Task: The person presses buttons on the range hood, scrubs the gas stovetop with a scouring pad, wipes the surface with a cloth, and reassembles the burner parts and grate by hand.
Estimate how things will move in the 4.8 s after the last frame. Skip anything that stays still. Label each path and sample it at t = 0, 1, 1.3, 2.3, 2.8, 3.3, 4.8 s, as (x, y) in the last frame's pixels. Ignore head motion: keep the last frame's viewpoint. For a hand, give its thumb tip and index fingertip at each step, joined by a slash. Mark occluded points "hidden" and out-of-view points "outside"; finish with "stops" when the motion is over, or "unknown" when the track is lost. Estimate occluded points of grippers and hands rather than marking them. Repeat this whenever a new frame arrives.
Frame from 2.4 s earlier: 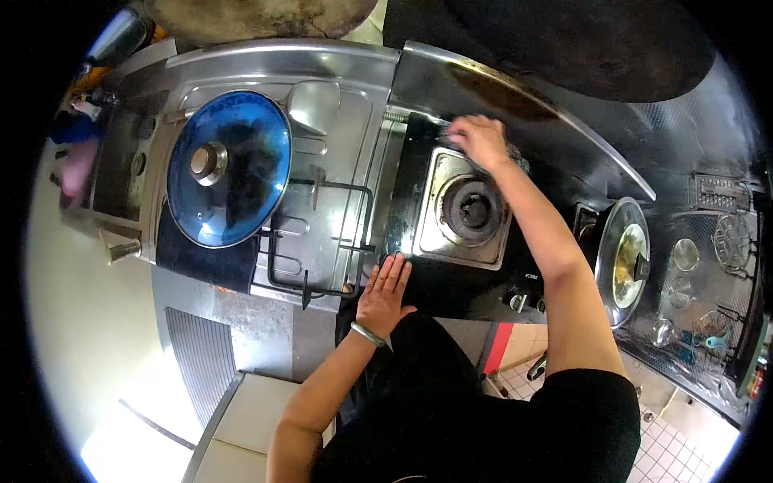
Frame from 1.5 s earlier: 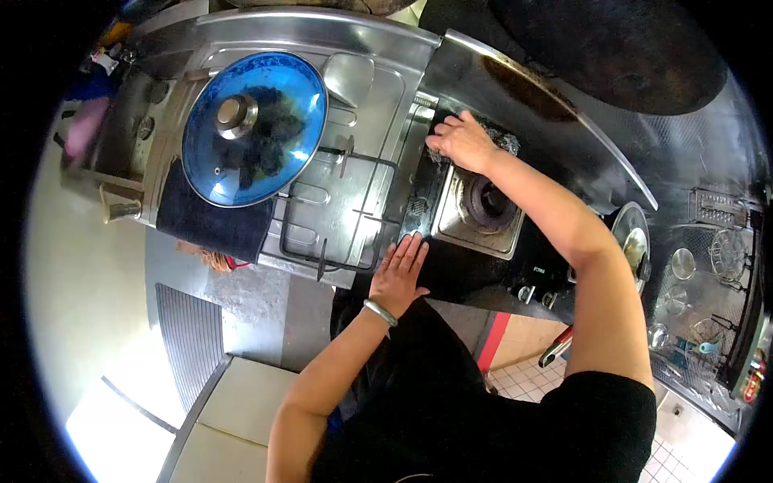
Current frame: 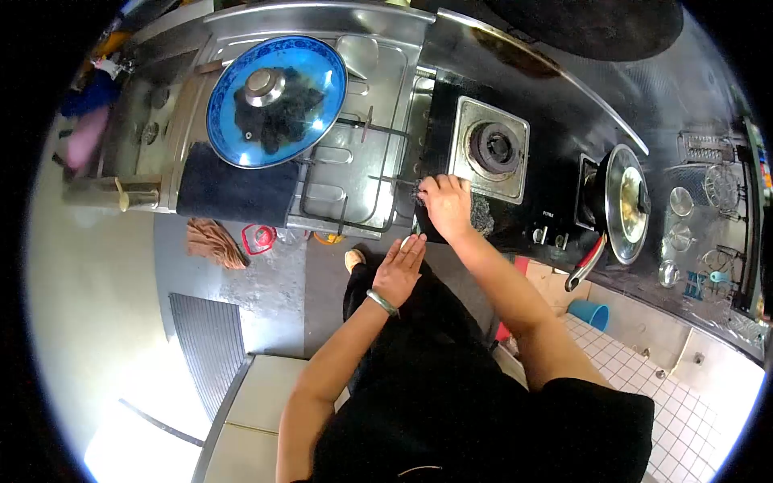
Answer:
dark gray mesh scouring pad: (469, 211) (479, 243) (526, 228) (521, 217) (507, 227) (505, 225) (506, 213)
left hand: (418, 275)/(424, 244) (413, 263)/(425, 241) stops
right hand: (421, 193)/(424, 188) (448, 211)/(449, 209) (505, 225)/(517, 214) (512, 199)/(518, 197) (514, 194)/(515, 195) (511, 193)/(520, 192) (517, 177)/(518, 176)

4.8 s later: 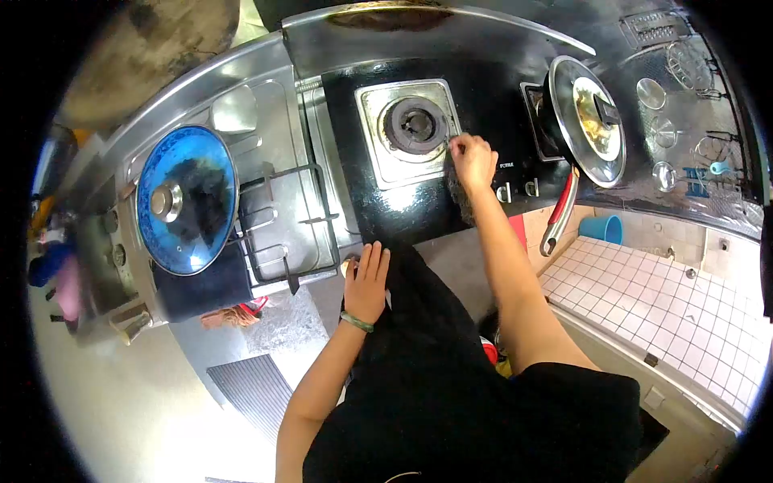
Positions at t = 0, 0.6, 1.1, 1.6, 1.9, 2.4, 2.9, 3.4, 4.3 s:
dark gray mesh scouring pad: (458, 186) (450, 195) (444, 194) (447, 193) (444, 194) (445, 191) (424, 203) (450, 190) (438, 187)
right hand: (453, 143)/(455, 141) (443, 153)/(445, 152) (439, 157)/(441, 155) (445, 151)/(446, 149) (443, 151)/(445, 150) (439, 154)/(441, 153) (406, 177)/(413, 166) (433, 176)/(433, 162) (420, 182)/(418, 161)

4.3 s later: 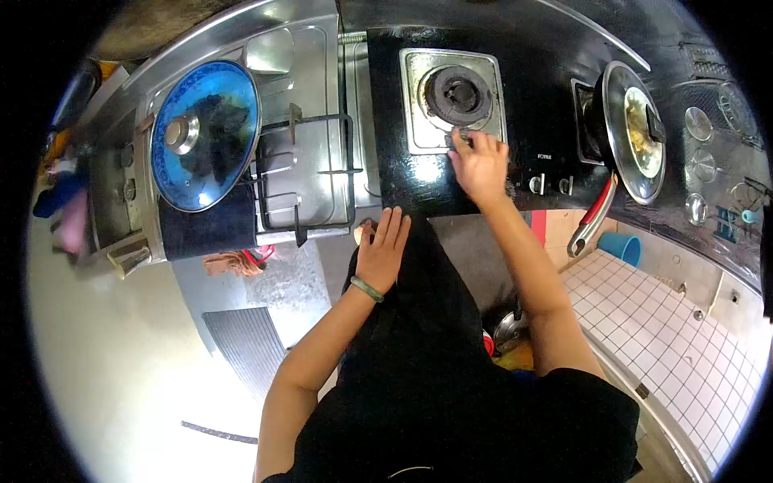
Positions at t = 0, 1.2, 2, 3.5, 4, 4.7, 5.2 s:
dark gray mesh scouring pad: (472, 163) (456, 160) (469, 170) (417, 172) (420, 172) (432, 188) (422, 194)
left hand: (393, 245)/(405, 216) (398, 245)/(405, 217) (396, 244)/(404, 217) (398, 246)/(405, 218) (396, 247)/(405, 217) (422, 154)/(413, 150) (419, 149)/(407, 141)
right hand: (454, 153)/(456, 131) (439, 137)/(437, 121) (453, 148)/(452, 134) (413, 128)/(421, 111) (421, 121)/(426, 110) (435, 153)/(434, 141) (415, 154)/(413, 150)

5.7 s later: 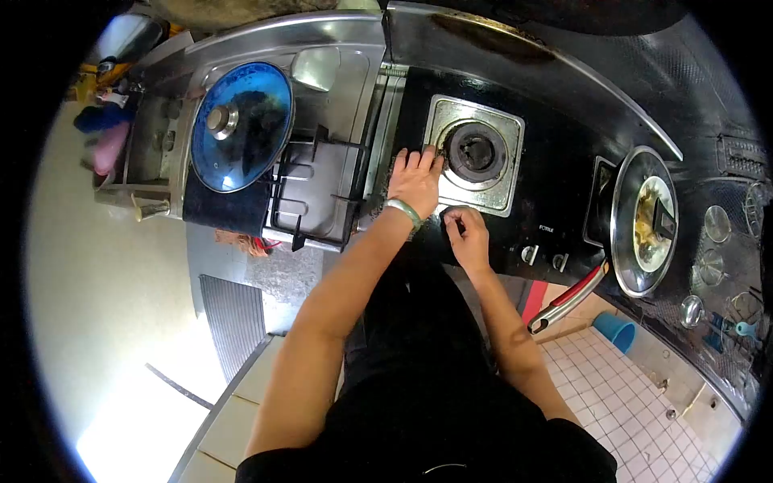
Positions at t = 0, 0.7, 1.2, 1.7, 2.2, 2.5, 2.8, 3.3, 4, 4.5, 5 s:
dark gray mesh scouring pad: (394, 193) (384, 169) (390, 131) (384, 144) (384, 172) (385, 160) (383, 158) (398, 203) (387, 192) (386, 203) (382, 215)
left hand: (432, 178)/(438, 155) (429, 164)/(435, 150) (439, 136)/(447, 125) (435, 143)/(440, 133) (435, 166)/(434, 157) (436, 158)/(434, 151) (435, 154)/(435, 146) (441, 198)/(439, 185) (431, 166)/(430, 156) (431, 177)/(424, 166) (426, 194)/(423, 185)

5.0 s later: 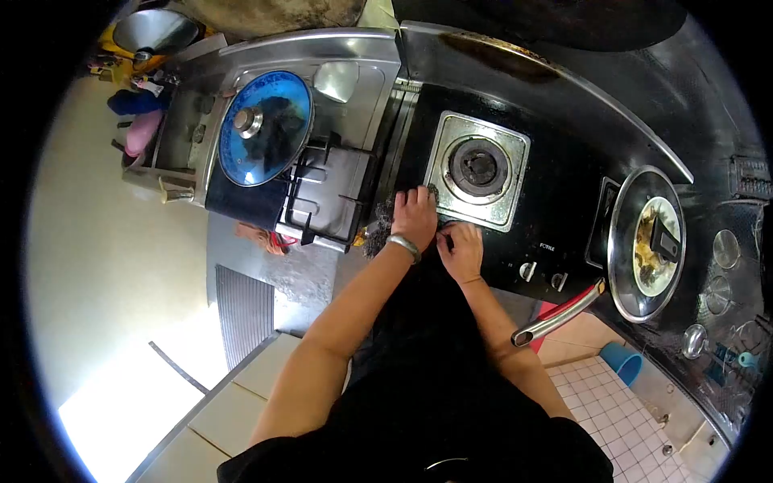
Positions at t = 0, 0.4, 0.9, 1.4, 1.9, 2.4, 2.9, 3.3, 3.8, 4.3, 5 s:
dark gray mesh scouring pad: (386, 221) (386, 229) (459, 223) (470, 222) (509, 245) (507, 256) (505, 246) (499, 256) (497, 238) (499, 234) (499, 240)
left hand: (429, 205)/(428, 196) (434, 223)/(433, 208) (502, 229)/(498, 219) (506, 220)/(503, 206) (522, 205)/(510, 190) (512, 235)/(523, 220) (508, 235)/(505, 209) (418, 213)/(419, 191) (416, 219)/(414, 194) stops
right hand: (440, 235)/(446, 234) (442, 237)/(446, 234) (490, 274)/(494, 275) (483, 279)/(486, 278) (480, 302)/(482, 296) (526, 265)/(531, 260) (527, 214)/(530, 208) (510, 215)/(516, 210) (516, 199)/(519, 198) (519, 193)/(522, 192) (517, 201)/(520, 200)

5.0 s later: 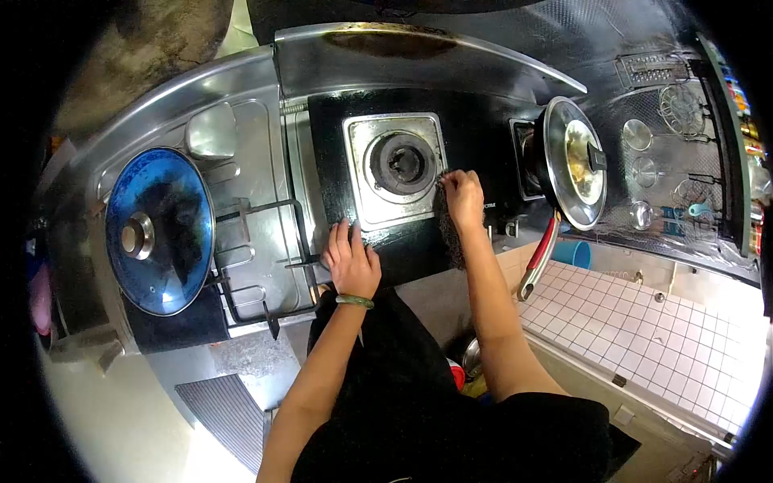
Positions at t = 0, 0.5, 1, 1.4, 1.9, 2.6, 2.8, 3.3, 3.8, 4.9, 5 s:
dark gray mesh scouring pad: (448, 222) (448, 222) (443, 197) (443, 198) (444, 194) (445, 201) (441, 160) (442, 160) (472, 171) (468, 153) (471, 158)
right hand: (448, 179)/(450, 177) (447, 179)/(452, 172) (444, 159)/(451, 155) (442, 163)/(451, 159) (442, 156)/(451, 153) (441, 156)/(448, 152) (435, 123)/(443, 120) (431, 117)/(438, 114) (454, 136)/(460, 132) (460, 144)/(442, 128) (461, 149)/(443, 133)

